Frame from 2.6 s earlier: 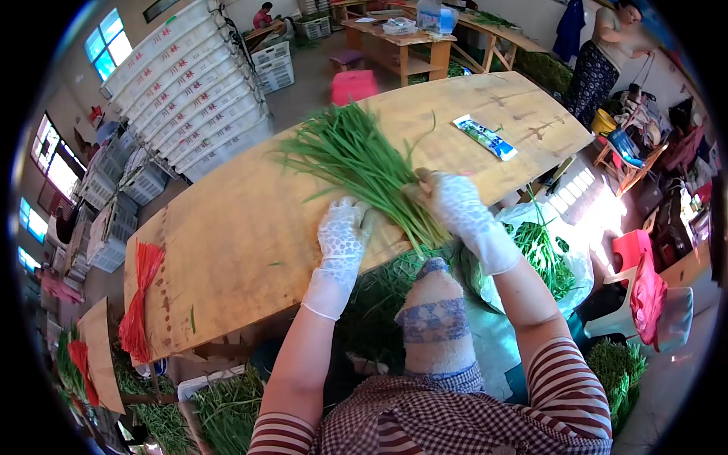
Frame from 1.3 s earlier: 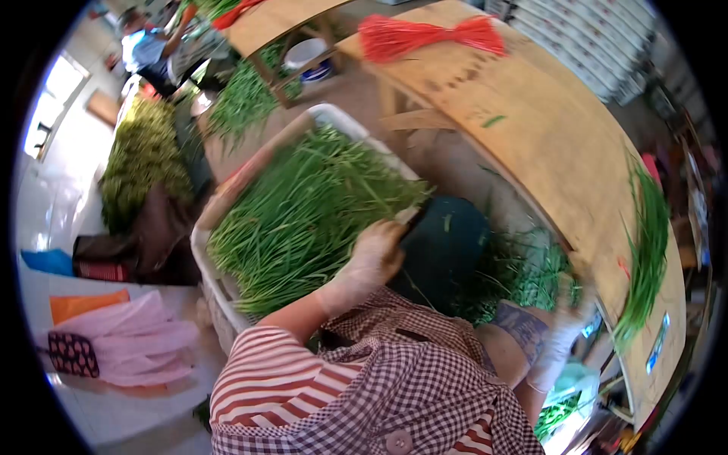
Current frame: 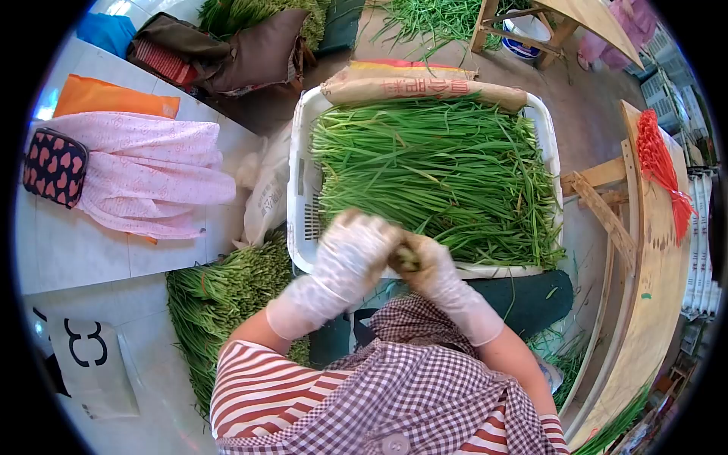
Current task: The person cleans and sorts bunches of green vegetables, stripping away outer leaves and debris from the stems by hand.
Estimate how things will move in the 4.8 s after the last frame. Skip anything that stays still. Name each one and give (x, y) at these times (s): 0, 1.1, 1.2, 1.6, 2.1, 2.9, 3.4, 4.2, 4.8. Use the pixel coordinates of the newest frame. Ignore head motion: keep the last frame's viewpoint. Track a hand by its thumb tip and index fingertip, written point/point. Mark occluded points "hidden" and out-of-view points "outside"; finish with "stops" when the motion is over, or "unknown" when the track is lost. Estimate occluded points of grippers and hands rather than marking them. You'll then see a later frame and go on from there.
bunch of untrimmed green chives: hidden (528, 232) (546, 233) (474, 233) (390, 199) (441, 169) (544, 192) hidden (656, 348)
left hand: (375, 254)/(389, 225) (379, 170)/(382, 147) (378, 164)/(382, 143) (404, 203)/(407, 169) (347, 219)/(338, 187) (389, 198)/(382, 154) (390, 165)/(391, 159) (555, 247)/(577, 230) (564, 296)/(580, 277)
right hand: (385, 260)/(392, 228) (568, 246)/(568, 218) (595, 275)/(580, 249) (451, 239)/(450, 199) (386, 221)/(375, 176) (432, 168)/(434, 142) (529, 182)/(541, 169) unknown

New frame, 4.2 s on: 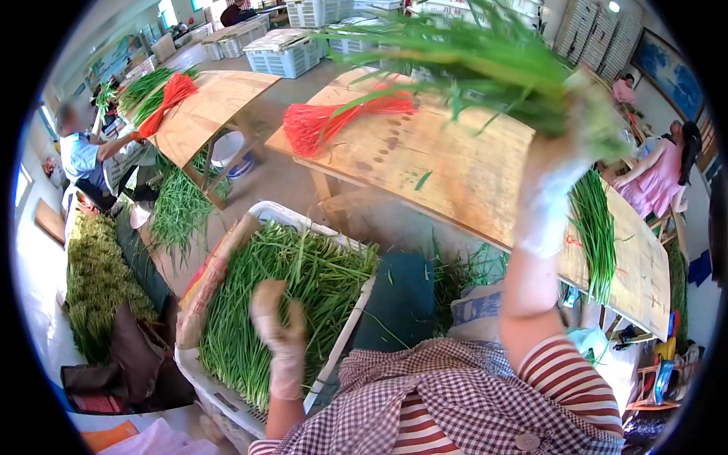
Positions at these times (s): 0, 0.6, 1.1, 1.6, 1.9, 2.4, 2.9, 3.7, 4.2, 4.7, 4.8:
bunch of untrimmed green chives: (495, 71) (480, 180) (522, 243) (572, 93) (567, 94) (593, 109) (595, 131) (519, 300) (474, 281) stops
left hand: (299, 301)/(284, 285) (371, 289)/(364, 266) (477, 239)/(514, 222) (598, 86)/(585, 72) (581, 126)/(574, 109) (609, 118)/(589, 74) (583, 116)/(560, 73) (509, 257)/(505, 254) (435, 243)/(446, 257) (425, 238)/(436, 247) (424, 242)/(435, 249)
right hand: (587, 93)/(589, 84) (526, 227)/(536, 228) (547, 329)/(561, 319) (611, 204)/(640, 145) (538, 155)/(542, 131) (557, 140)/(553, 124) (571, 142)/(572, 126) (548, 343)/(549, 326) (537, 334)/(537, 322) (531, 316)/(529, 307) (541, 312)/(541, 306)

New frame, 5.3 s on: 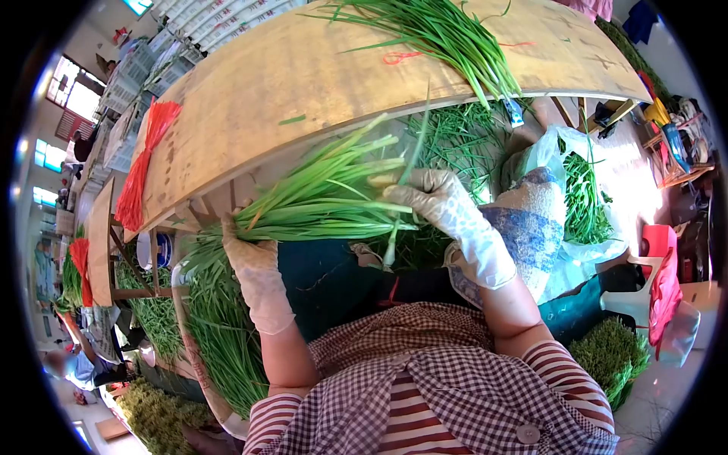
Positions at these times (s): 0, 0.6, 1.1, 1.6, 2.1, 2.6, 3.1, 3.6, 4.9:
bunch of untrimmed green chives: (305, 202) (293, 209) (297, 214) (304, 223) (318, 237) (295, 226) (314, 231) (312, 235) (295, 228)
left hand: (223, 214)/(234, 212) (214, 226)/(232, 210) (216, 226)/(233, 209) (216, 227)/(234, 210) (226, 221)/(242, 221) (211, 229)/(220, 220) (224, 222)/(235, 215) (203, 221)/(221, 226) (205, 226)/(217, 220)
right hand: (387, 194)/(381, 185) (431, 166)/(436, 135) (445, 140)/(442, 136) (388, 175)/(386, 149) (383, 206)/(381, 188) (473, 138)/(479, 122) (387, 194)/(387, 186) (385, 203)/(376, 192) (365, 221)/(367, 204)

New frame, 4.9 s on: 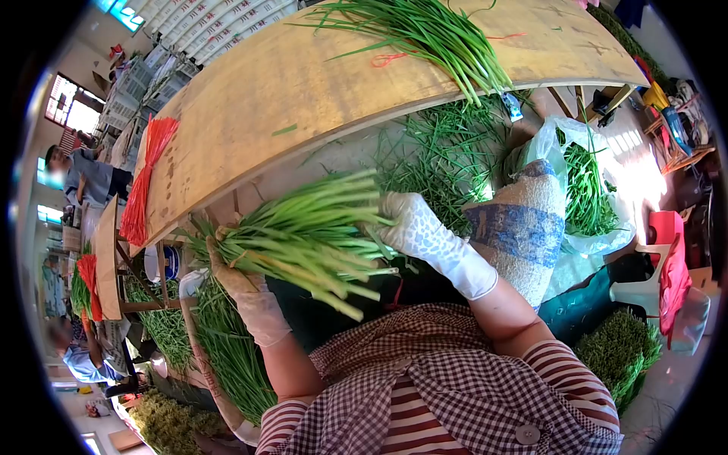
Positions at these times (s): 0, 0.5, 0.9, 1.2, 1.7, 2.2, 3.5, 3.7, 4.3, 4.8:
bunch of untrimmed green chives: (293, 237) (290, 220) (282, 215) (284, 212) (293, 210) (299, 214) (284, 200) (291, 198) (273, 204) (280, 202)
right hand: (360, 226)/(362, 209) (383, 180)/(383, 154) (428, 162)/(426, 152) (384, 193)/(381, 176) (399, 184)/(390, 183) (374, 205)/(364, 194) (373, 217)/(363, 193) (363, 230)/(351, 220) (472, 148)/(475, 144) (370, 207)/(358, 200)

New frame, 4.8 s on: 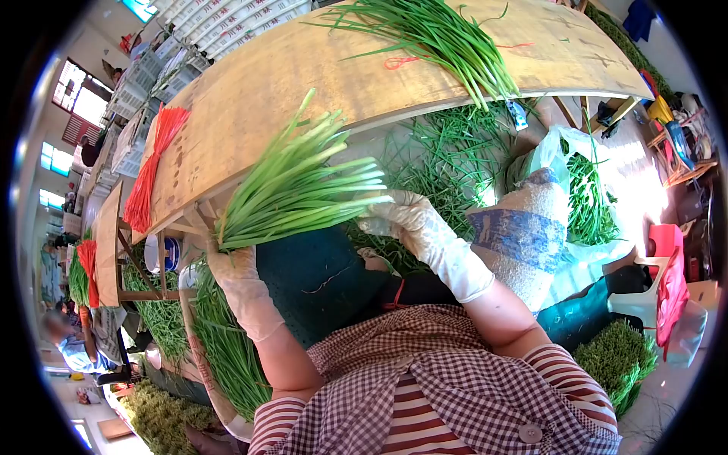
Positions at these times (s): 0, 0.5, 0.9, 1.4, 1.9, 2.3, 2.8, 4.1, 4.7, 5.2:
bunch of untrimmed green chives: (287, 196) (286, 199) (289, 208) (290, 223) (311, 219) (287, 217) (294, 226) (282, 219) (286, 226) (274, 224)
left hand: (206, 230)/(214, 216) (204, 228)/(215, 212) (205, 227)/(213, 209) (209, 222)/(219, 210) (210, 206)/(220, 207) (182, 229)/(194, 234) (184, 236)/(198, 250) (181, 245)/(195, 250) (193, 227)/(206, 238) (183, 239)/(191, 234)
right hand: (377, 203)/(366, 196) (377, 211)/(375, 204) (409, 193)/(395, 189) (392, 197)/(384, 174) (380, 214)/(378, 185) (467, 149)/(471, 139) (371, 234)/(368, 227) (373, 229)/(370, 227) (386, 245)/(382, 240) (484, 169)/(486, 160)

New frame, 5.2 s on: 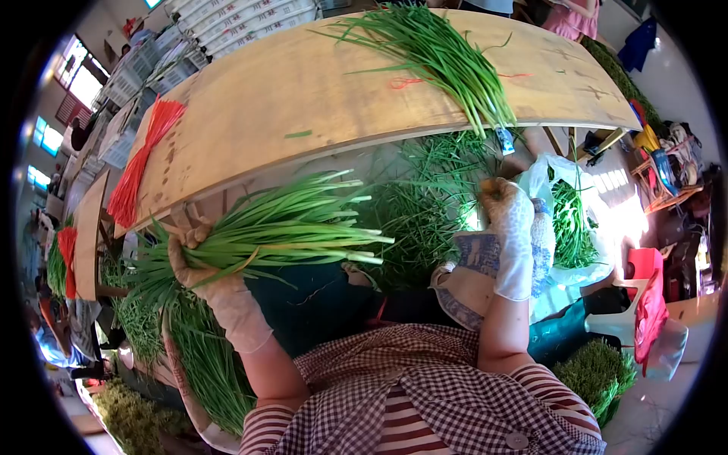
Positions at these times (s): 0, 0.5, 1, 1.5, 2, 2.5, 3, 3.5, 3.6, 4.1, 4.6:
bunch of untrimmed green chives: (267, 233) (282, 237) (260, 239) (276, 212) (294, 205) (263, 210) (257, 229) (280, 212) (285, 212) (304, 215) (313, 233)
left hand: (173, 240)/(182, 236) (197, 226)/(210, 233) (176, 243)/(187, 243) (329, 213)/(328, 200) (341, 201)/(330, 194) (305, 202)/(301, 191) (253, 201)/(259, 196) (186, 217)/(193, 211) (194, 215)/(205, 210) (218, 209)/(231, 206) (221, 209)/(231, 215)
right hand: (476, 193)/(479, 185) (384, 237)/(379, 222) (513, 173)/(500, 163) (386, 215)/(374, 211) (381, 222)/(369, 195) (465, 202)/(464, 193) (464, 53)/(468, 38) (407, 211)/(400, 204) (416, 200)/(408, 188) (394, 214)/(390, 189) (394, 233)/(388, 225)

